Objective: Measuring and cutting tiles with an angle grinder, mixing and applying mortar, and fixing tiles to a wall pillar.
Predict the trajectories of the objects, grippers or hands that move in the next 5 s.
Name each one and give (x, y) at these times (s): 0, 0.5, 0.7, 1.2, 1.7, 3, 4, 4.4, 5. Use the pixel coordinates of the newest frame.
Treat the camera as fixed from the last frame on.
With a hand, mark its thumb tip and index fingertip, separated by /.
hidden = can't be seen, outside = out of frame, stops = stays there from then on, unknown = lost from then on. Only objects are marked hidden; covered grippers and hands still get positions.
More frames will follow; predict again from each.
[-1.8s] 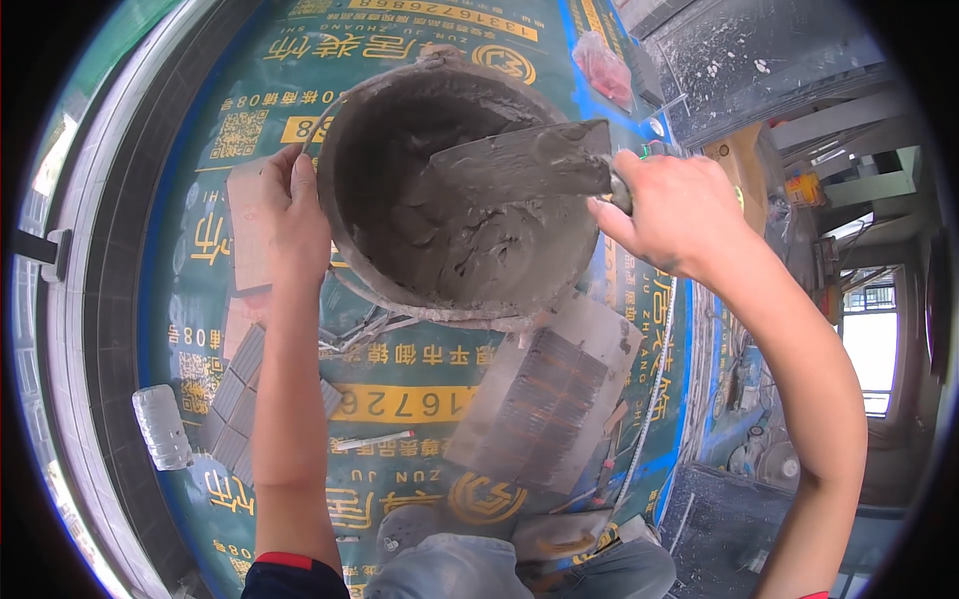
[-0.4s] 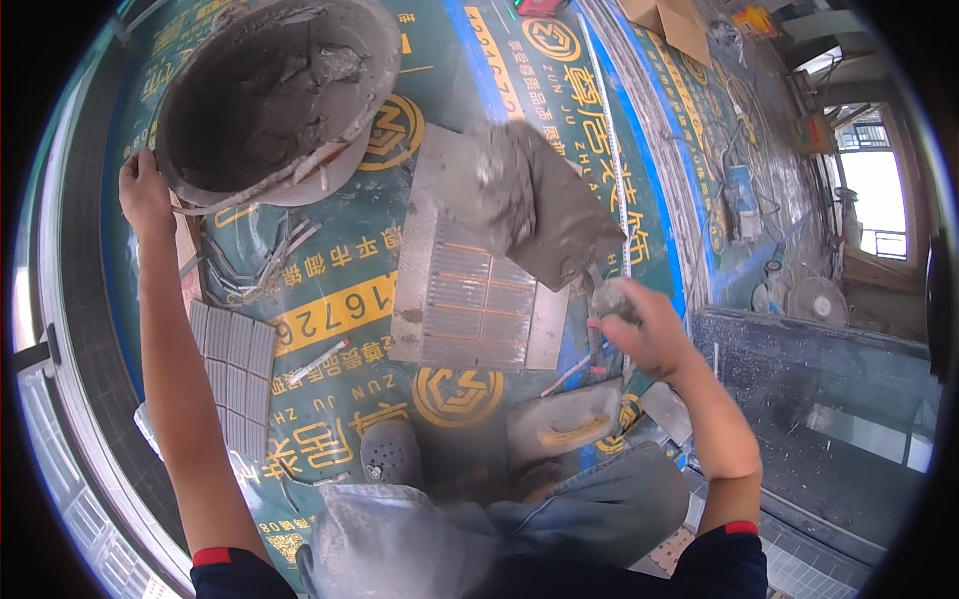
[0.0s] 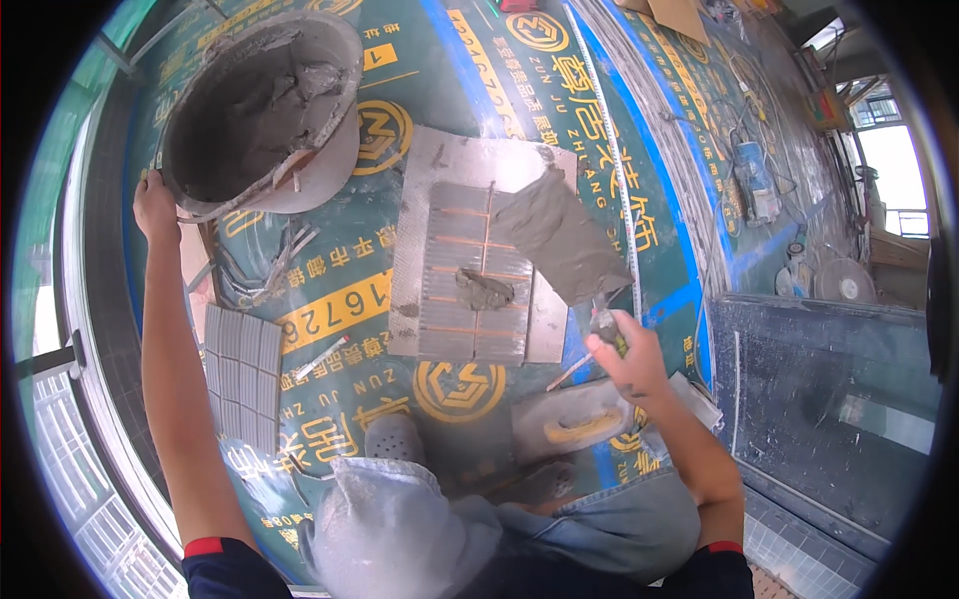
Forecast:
trowel with green handle: (569, 252) (336, 114) (441, 140) (352, 109) (543, 266) (567, 207) (491, 231) (554, 197) (520, 235)
left hand: (151, 170)/(154, 177) (162, 175)/(174, 178) (161, 179)/(171, 183) (169, 180)/(178, 185) (142, 187)/(157, 186) unknown
right hand: (585, 343)/(596, 333) (431, 138)/(432, 125) (518, 179)/(522, 156) (384, 124)/(411, 153) (582, 312)/(594, 308) (578, 254)/(596, 260) (522, 262)/(543, 258) (570, 242)/(587, 245) (576, 250)/(584, 275)

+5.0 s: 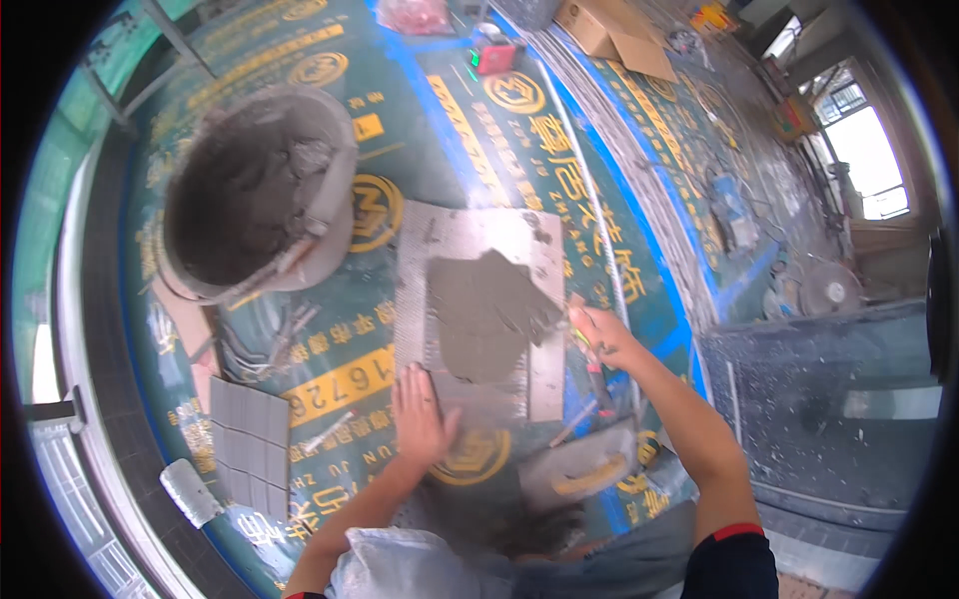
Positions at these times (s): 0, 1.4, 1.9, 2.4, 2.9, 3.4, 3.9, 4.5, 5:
trowel with green handle: (518, 302) (472, 413) (485, 323) (483, 410) (459, 410) (570, 351) (544, 387) (537, 342) (509, 280)
left hand: (458, 411)/(422, 372) (353, 349)/(355, 349) (344, 330)/(350, 341) (341, 326)/(349, 338) stops
right hand: (573, 313)/(582, 334) (521, 436)/(537, 424) (533, 340)/(544, 360) (528, 435)/(540, 432) (504, 453)/(519, 442) (587, 408)/(602, 396) (579, 432)/(588, 413) (578, 385)/(591, 369) (540, 308)/(555, 307)

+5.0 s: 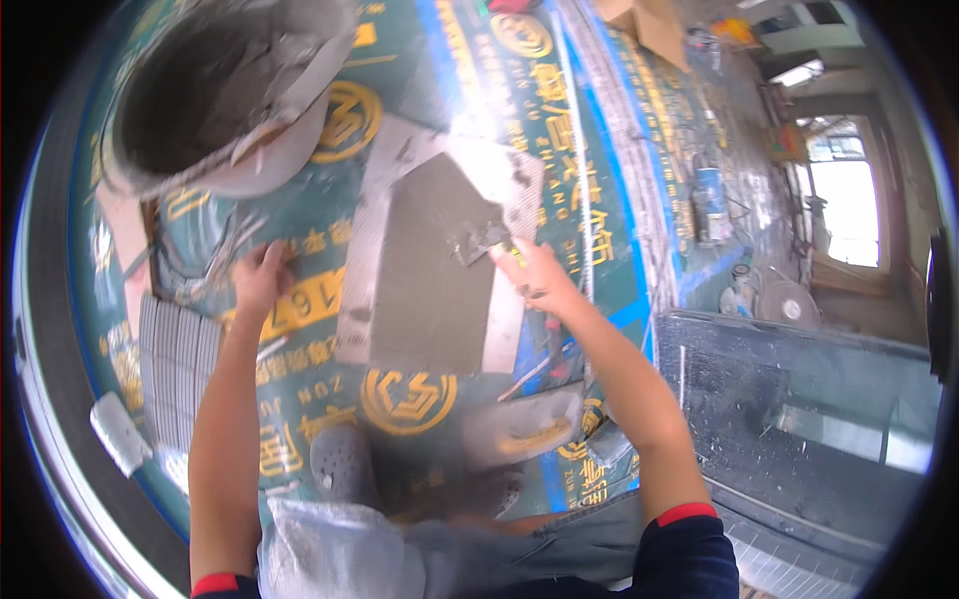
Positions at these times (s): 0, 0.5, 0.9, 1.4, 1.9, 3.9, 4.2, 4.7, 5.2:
trowel with green handle: (462, 219) (470, 206) (431, 267) (429, 424) (412, 239) (480, 263) (533, 216) (400, 387) (389, 396)
right hand: (491, 252)/(506, 254) (513, 243)/(520, 241) (477, 282)/(480, 287) (478, 421)/(488, 414) (458, 263)/(471, 277) (511, 325)/(527, 314) (545, 265)/(559, 263) (451, 406)/(463, 399) (437, 421)/(445, 403)

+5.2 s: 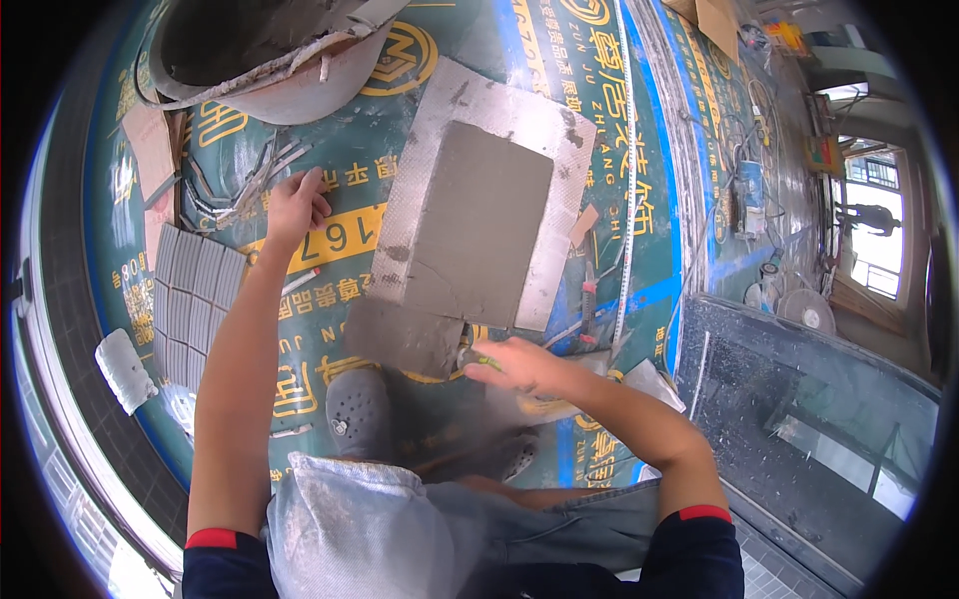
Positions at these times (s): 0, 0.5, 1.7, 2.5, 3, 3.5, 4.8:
trowel with green handle: (420, 338) (505, 282) outside outside outside outside hidden
paper-faced mosaic tile sheet: (478, 223) (478, 223) (478, 223) (472, 228) (475, 226) (488, 210) (693, 463)
left hand: (317, 169)/(324, 189) (310, 168)/(317, 190) (320, 174)/(328, 193) (400, 311)/(390, 298) (409, 313)/(394, 295) (422, 261)/(422, 253) (768, 435)/(773, 437)
right hand: (471, 370)/(480, 353) (520, 355)/(536, 341) outside (500, 341)/(516, 325) (499, 334)/(511, 323) (544, 293)/(555, 288) (722, 524)/(724, 526)

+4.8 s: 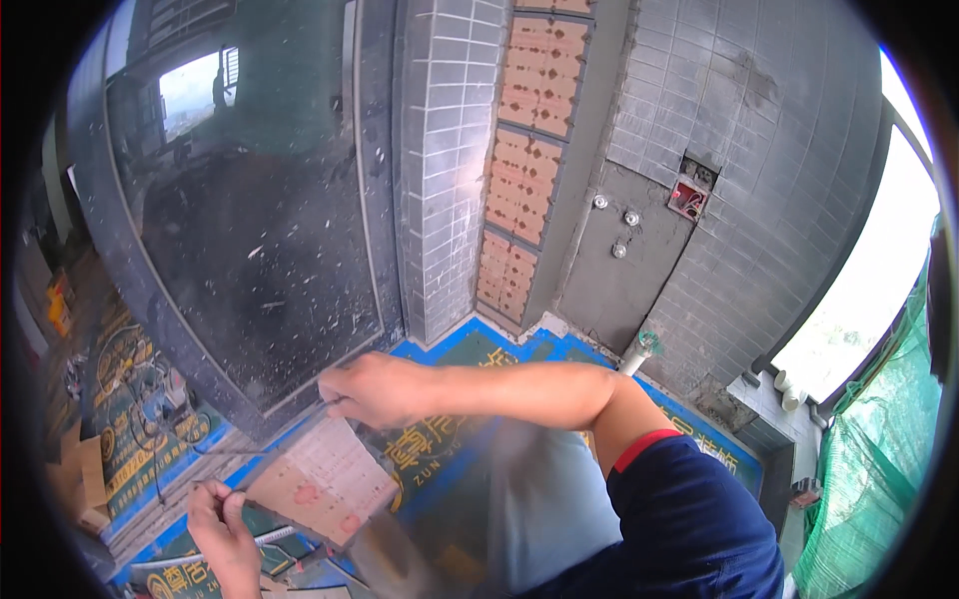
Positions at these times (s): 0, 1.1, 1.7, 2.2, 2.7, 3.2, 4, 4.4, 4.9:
paper-faced mosaic tile sheet: (319, 476) (543, 79) (585, 34) (578, 10) (570, 3) (566, 5) (564, 3) (562, 3) (554, 3)
left hand: (226, 497)/(221, 503) outside outside outside outside stops
right hand: (335, 418)/(339, 399) (616, 25)/(618, 33) outside outside outside outside outside outside outside

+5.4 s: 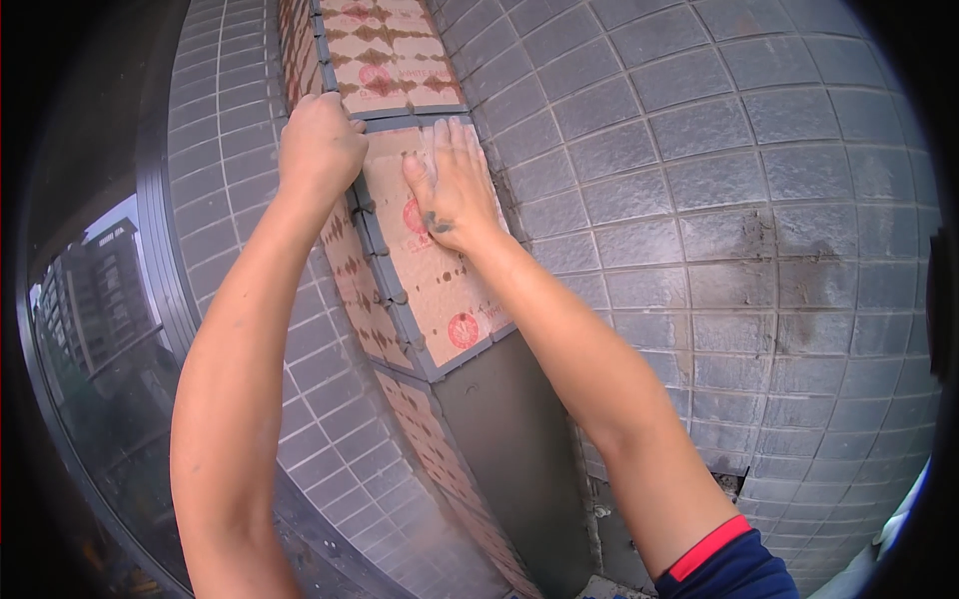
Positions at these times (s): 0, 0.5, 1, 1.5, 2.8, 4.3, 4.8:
left hand: (355, 127)/(338, 122) (356, 156)/(335, 186) (354, 153)/(338, 182) (345, 220)/(336, 191) (393, 280)/(353, 203) (430, 289)/(351, 200) (370, 253)/(347, 212)
right hand: (407, 165)/(448, 122) (404, 173)/(403, 139) (386, 186)/(410, 135) (388, 183)/(414, 132) (382, 175)/(409, 122) (434, 274)/(470, 216) (414, 234)/(445, 183)

